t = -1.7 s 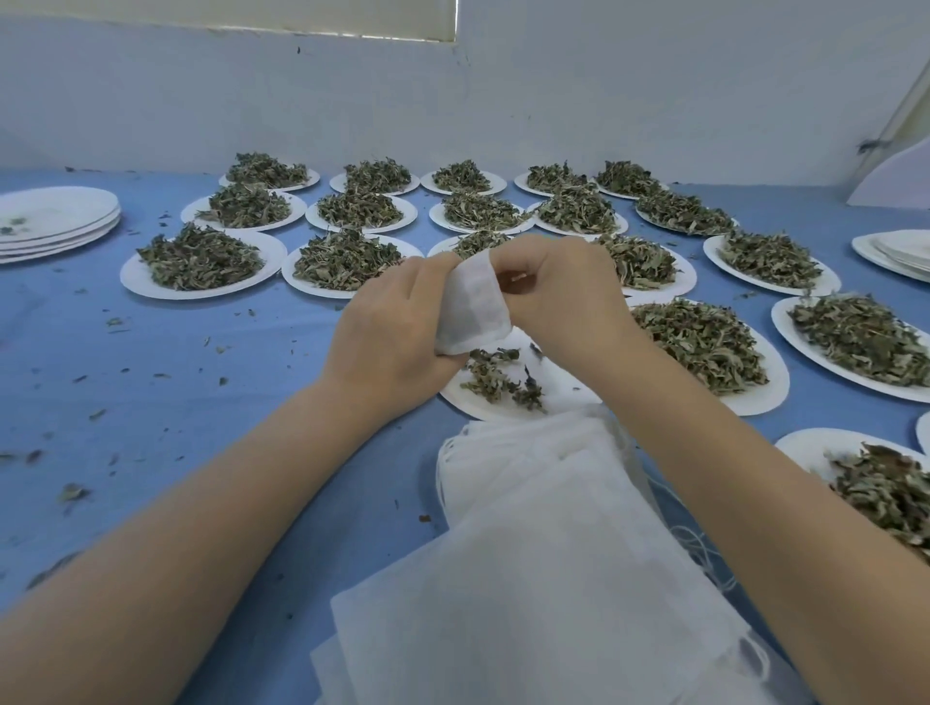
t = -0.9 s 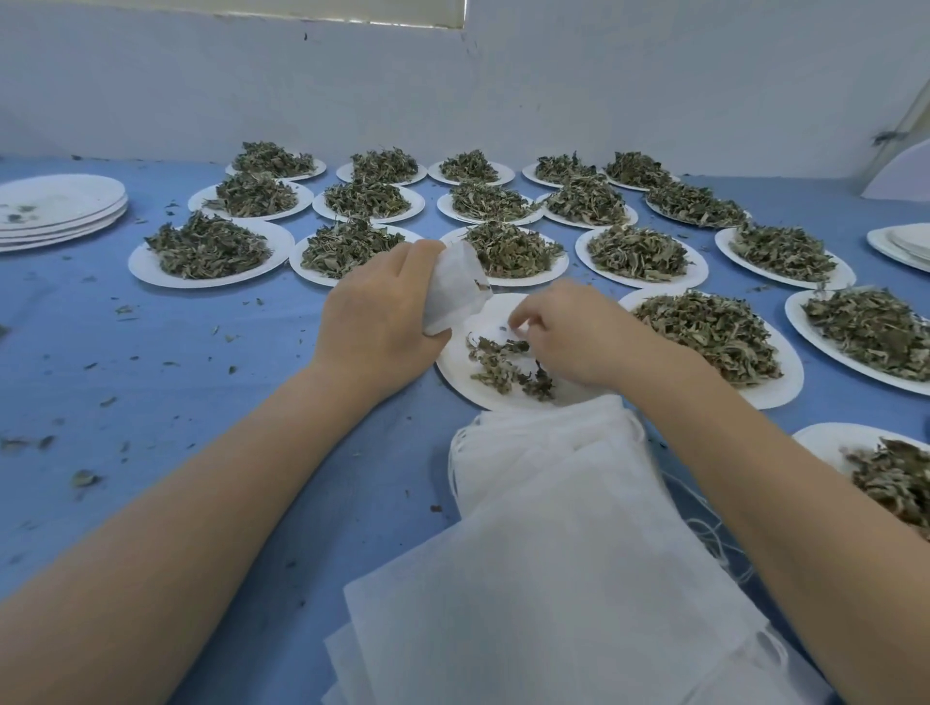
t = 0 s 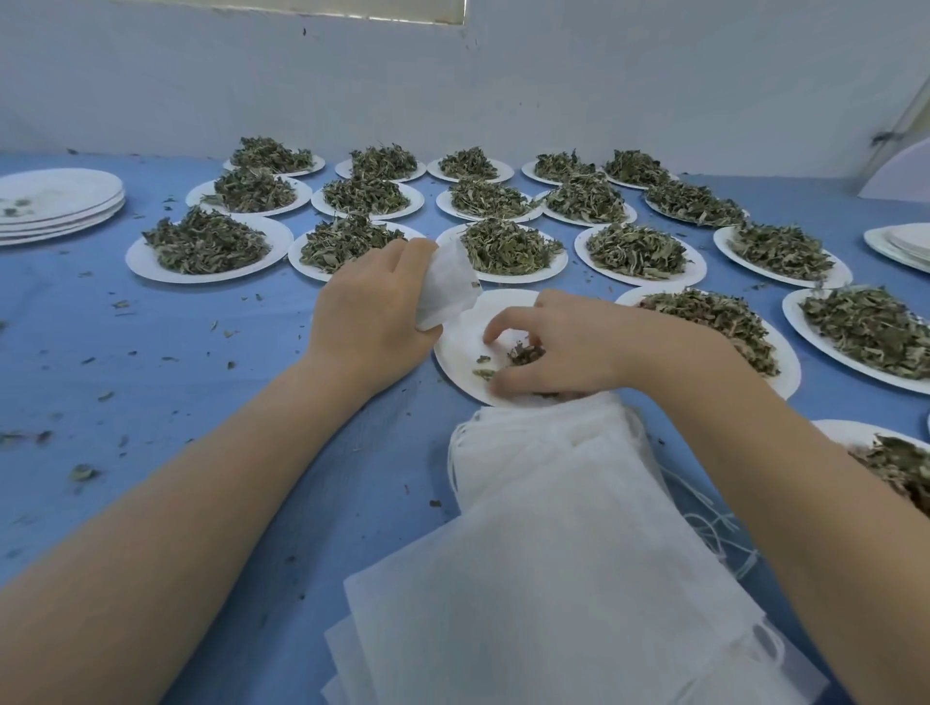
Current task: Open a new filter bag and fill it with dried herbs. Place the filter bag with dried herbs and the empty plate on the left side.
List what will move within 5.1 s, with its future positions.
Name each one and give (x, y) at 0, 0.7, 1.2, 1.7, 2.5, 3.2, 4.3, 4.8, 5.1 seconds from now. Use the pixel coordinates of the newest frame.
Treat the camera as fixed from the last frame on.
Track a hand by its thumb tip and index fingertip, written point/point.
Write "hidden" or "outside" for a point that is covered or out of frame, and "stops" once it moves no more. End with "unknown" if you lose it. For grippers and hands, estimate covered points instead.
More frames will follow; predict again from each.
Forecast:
white filter bag: (443, 285) (458, 296) (465, 288) (461, 290) (434, 268) (288, 165) outside outside outside
white paper plate: (509, 349) (509, 349) (509, 349) (509, 349) (499, 342) (382, 234) outside (41, 185) (41, 185)
pinch of dried herbs: (526, 352) (548, 264) (532, 268) hidden hidden hidden hidden hidden hidden
left hand: (426, 322)/(419, 257) (425, 321)/(433, 268) (482, 313)/(464, 249) (483, 318)/(462, 247) (430, 319)/(412, 262) (299, 229)/(252, 172) outside outside (140, 244)/(165, 225)
right hand: (484, 380)/(479, 343) (522, 271)/(512, 271) (480, 284)/(443, 263) (476, 294)/(440, 273) (471, 403)/(518, 303) (348, 325)/(433, 165) outside/(57, 176) outside/(5, 155) (137, 254)/(166, 214)

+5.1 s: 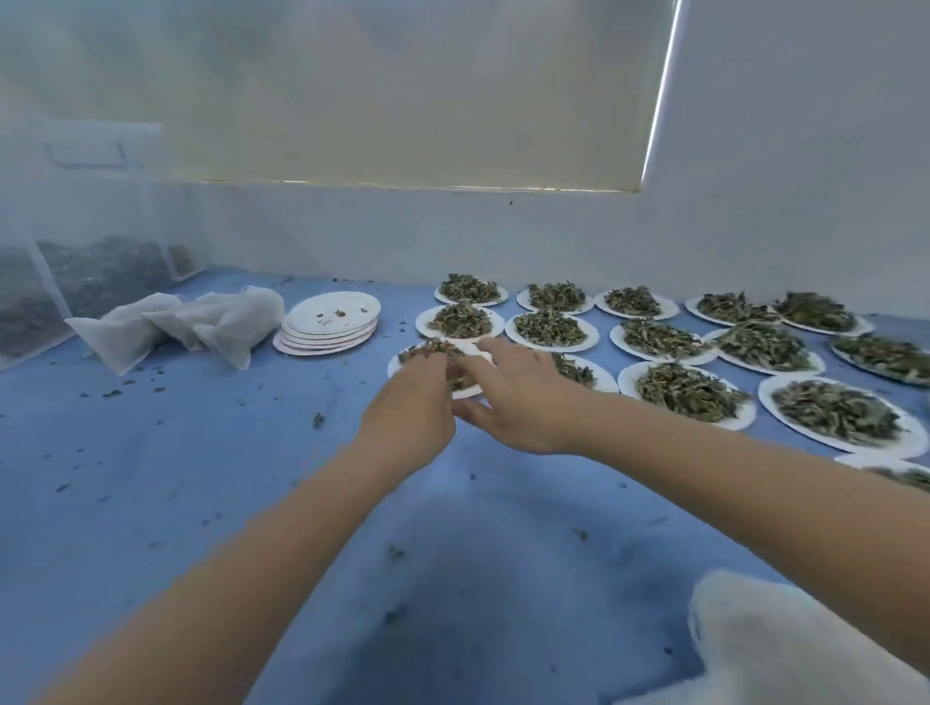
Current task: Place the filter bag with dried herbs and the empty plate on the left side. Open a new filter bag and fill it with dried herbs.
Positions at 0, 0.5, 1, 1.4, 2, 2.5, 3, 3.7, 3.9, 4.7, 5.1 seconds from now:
white filter bag: (799, 661) (799, 661) outside (752, 584) (604, 420) (577, 393) (570, 379) (509, 367) (494, 375) stops
left hand: (440, 385)/(450, 370) (810, 522)/(803, 528) (862, 666)/(922, 622) (861, 459)/(867, 462) (687, 315)/(694, 312) (639, 322)/(655, 319) (612, 359)/(631, 320) (499, 388)/(508, 323) (480, 390)/(485, 347) (488, 393)/(496, 342) (487, 397)/(494, 346)
right hand: (448, 398)/(454, 364) (841, 568)/(797, 524) outside (895, 517)/(926, 509) (659, 372)/(743, 402) (605, 366)/(672, 396) (604, 397)/(579, 380) (548, 301)/(527, 348) (571, 332)/(564, 325) (571, 368)/(563, 369) (552, 377)/(548, 359)

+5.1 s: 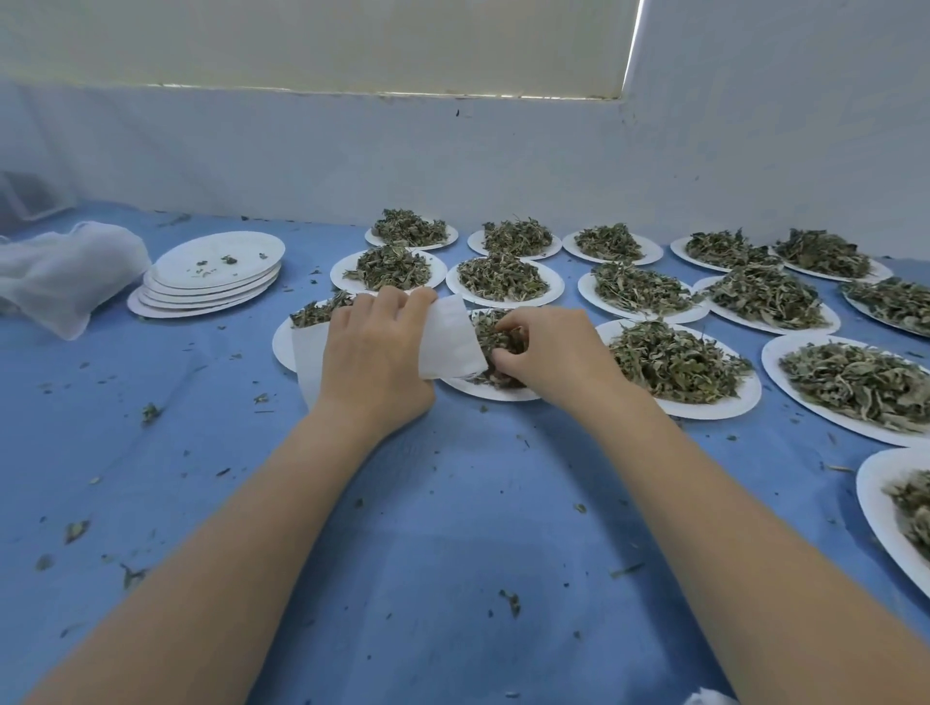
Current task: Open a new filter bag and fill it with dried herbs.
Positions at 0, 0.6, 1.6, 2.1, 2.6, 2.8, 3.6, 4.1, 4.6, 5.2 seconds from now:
white filter bag: (430, 342) (435, 339) (454, 296) (449, 285) (454, 288) (465, 296) (414, 307) (425, 323) (446, 311) (476, 316)
pinch of dried herbs: (507, 339) (500, 317) hidden hidden hidden hidden hidden hidden hidden hidden
pinch of dried herbs: hidden hidden hidden hidden hidden hidden (485, 344) (501, 316) (486, 307) hidden
left hand: (404, 373)/(414, 302) (402, 366)/(420, 297) (430, 325)/(436, 245) (441, 328)/(422, 243) (438, 328)/(428, 247) (466, 331)/(455, 252) (395, 322)/(420, 275) (406, 341)/(424, 286) (438, 337)/(439, 286) (470, 338)/(464, 290)
right hand: (493, 344)/(491, 319) (486, 329)/(473, 299) (471, 279)/(469, 292) (464, 288)/(493, 274) (481, 293)/(453, 274) (495, 310)/(469, 303) (450, 370)/(462, 315) (492, 314)/(483, 310) (476, 321)/(464, 298) (475, 322)/(464, 298)

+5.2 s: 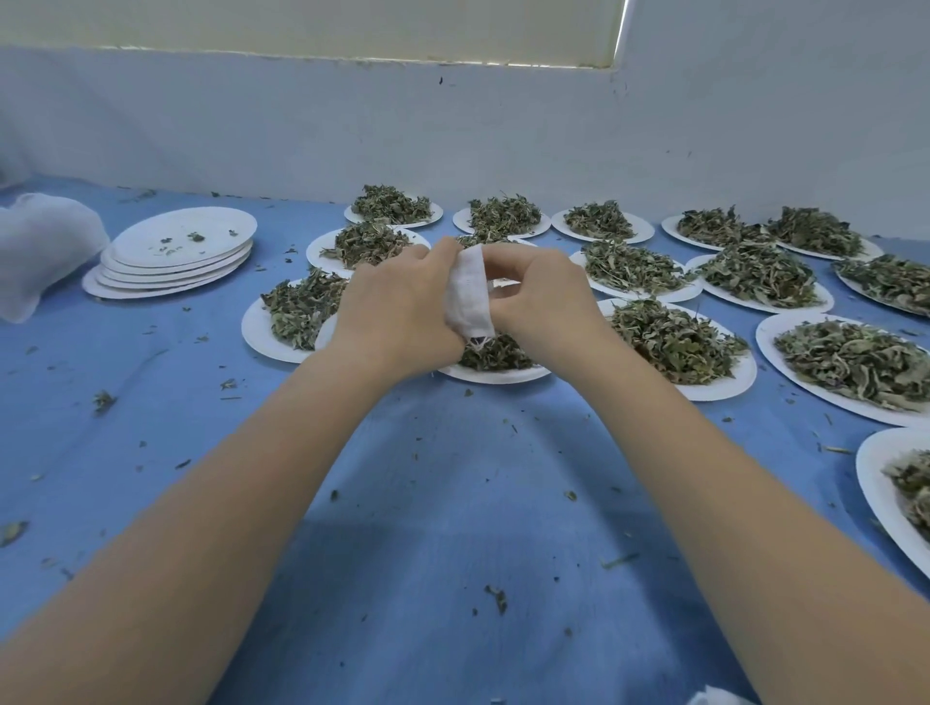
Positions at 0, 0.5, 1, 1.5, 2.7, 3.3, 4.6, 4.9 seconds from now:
white filter bag: (461, 294) (431, 290) (433, 306) (426, 301) (470, 287) (469, 295) (441, 270) (442, 274)
pinch of dried herbs: hidden hidden (493, 314) (495, 285) (506, 269) hidden hidden hidden
left hand: (454, 317)/(447, 265) (418, 330)/(409, 298) (421, 343)/(413, 305) (404, 330)/(400, 292) (470, 311)/(458, 266) (495, 316)/(468, 266) (447, 298)/(421, 249) (446, 304)/(421, 254)
right hand: (458, 299)/(447, 273) (479, 280)/(484, 250) (474, 334)/(486, 309) (502, 278)/(484, 255) (479, 286)/(478, 249) (476, 300)/(475, 245) (490, 352)/(525, 325) (508, 334)/(508, 330)

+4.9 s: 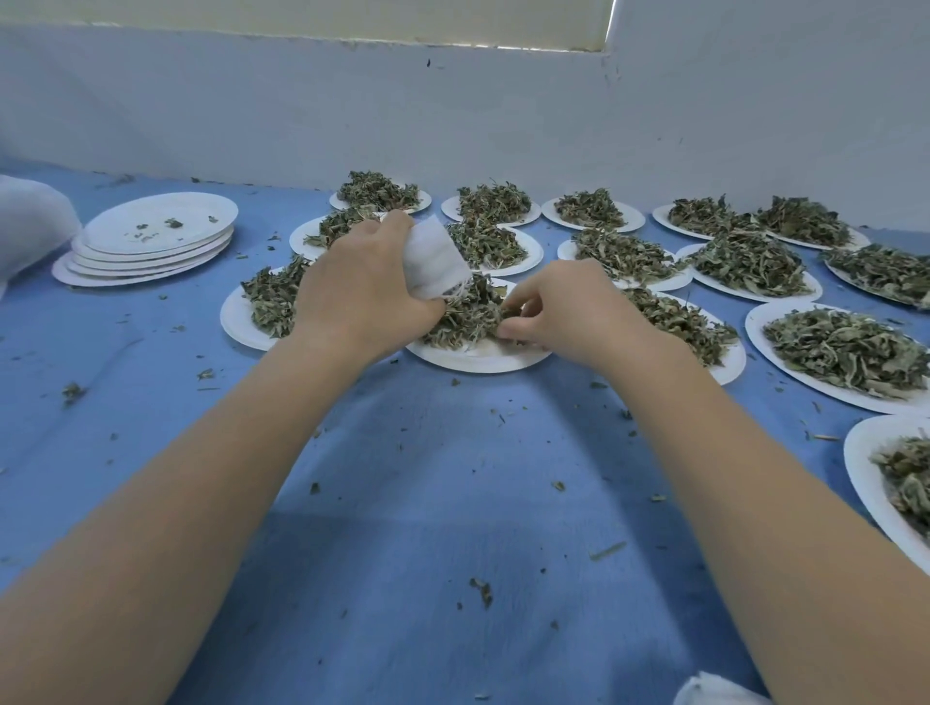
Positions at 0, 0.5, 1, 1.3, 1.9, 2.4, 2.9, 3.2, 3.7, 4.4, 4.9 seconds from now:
white filter bag: (427, 260) (446, 283) (451, 273) (453, 287) (414, 250) (422, 258) (429, 274) (424, 265) (451, 273) (453, 247) (420, 260)
pinch of dried herbs: (506, 313) (484, 271) hidden hidden hidden hidden hidden hidden hidden hidden hidden
pinch of dried herbs: hidden hidden hidden hidden hidden (498, 300) (487, 243) (490, 234) (487, 251) hidden hidden
left hand: (432, 292)/(406, 240) (442, 318)/(434, 252) (473, 304)/(446, 237) (480, 311)/(463, 236) (401, 285)/(382, 231) (394, 291)/(384, 244) (399, 304)/(391, 261) (415, 300)/(402, 246) (452, 295)/(423, 246) (453, 263)/(421, 208) (386, 282)/(379, 249)
right hand: (496, 323)/(496, 319) (484, 290)/(473, 270) (460, 283)/(424, 268) (446, 284)/(437, 290) (503, 283)/(490, 256) (495, 309)/(493, 301) (500, 249)/(489, 237) (500, 244)/(483, 200) (463, 274)/(441, 259) (455, 258)/(431, 262) (442, 316)/(446, 305)

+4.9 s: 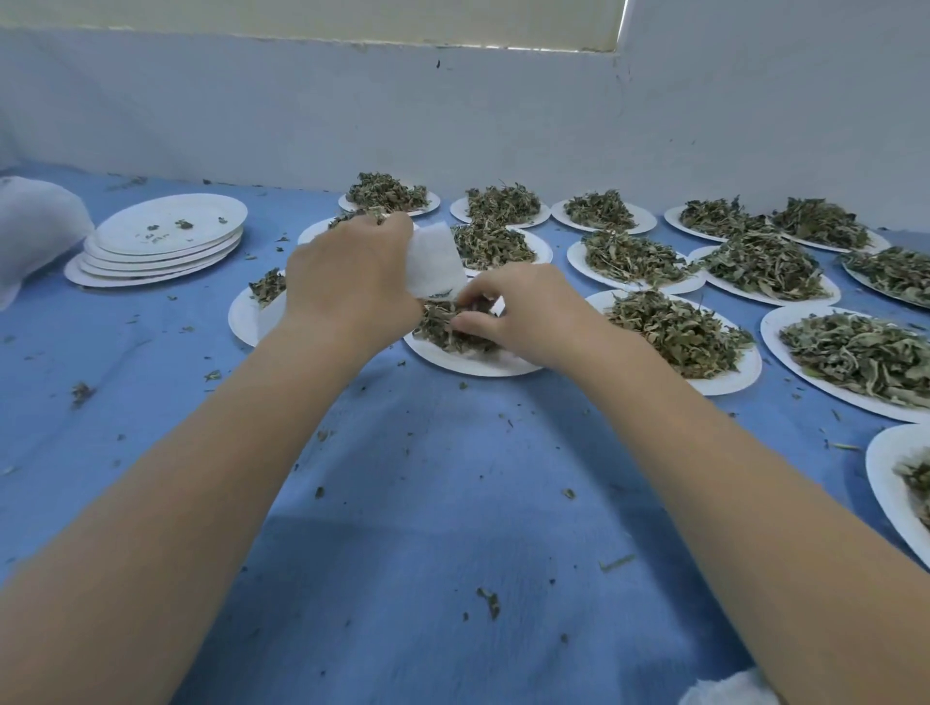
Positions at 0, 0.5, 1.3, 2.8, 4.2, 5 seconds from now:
white filter bag: (429, 262) (421, 271) (446, 267) (425, 275) (446, 264) (453, 278)
pinch of dried herbs: (474, 308) (497, 281) hidden hidden hidden hidden
left hand: (394, 284)/(387, 250) (392, 290)/(382, 259) (466, 294)/(429, 251) (416, 298)/(389, 272) (451, 282)/(422, 240) (452, 298)/(430, 256)
right hand: (449, 318)/(454, 307) (489, 286)/(480, 282) (465, 264)/(436, 253) (503, 277)/(490, 263) (484, 252)/(462, 240) (472, 348)/(474, 319)

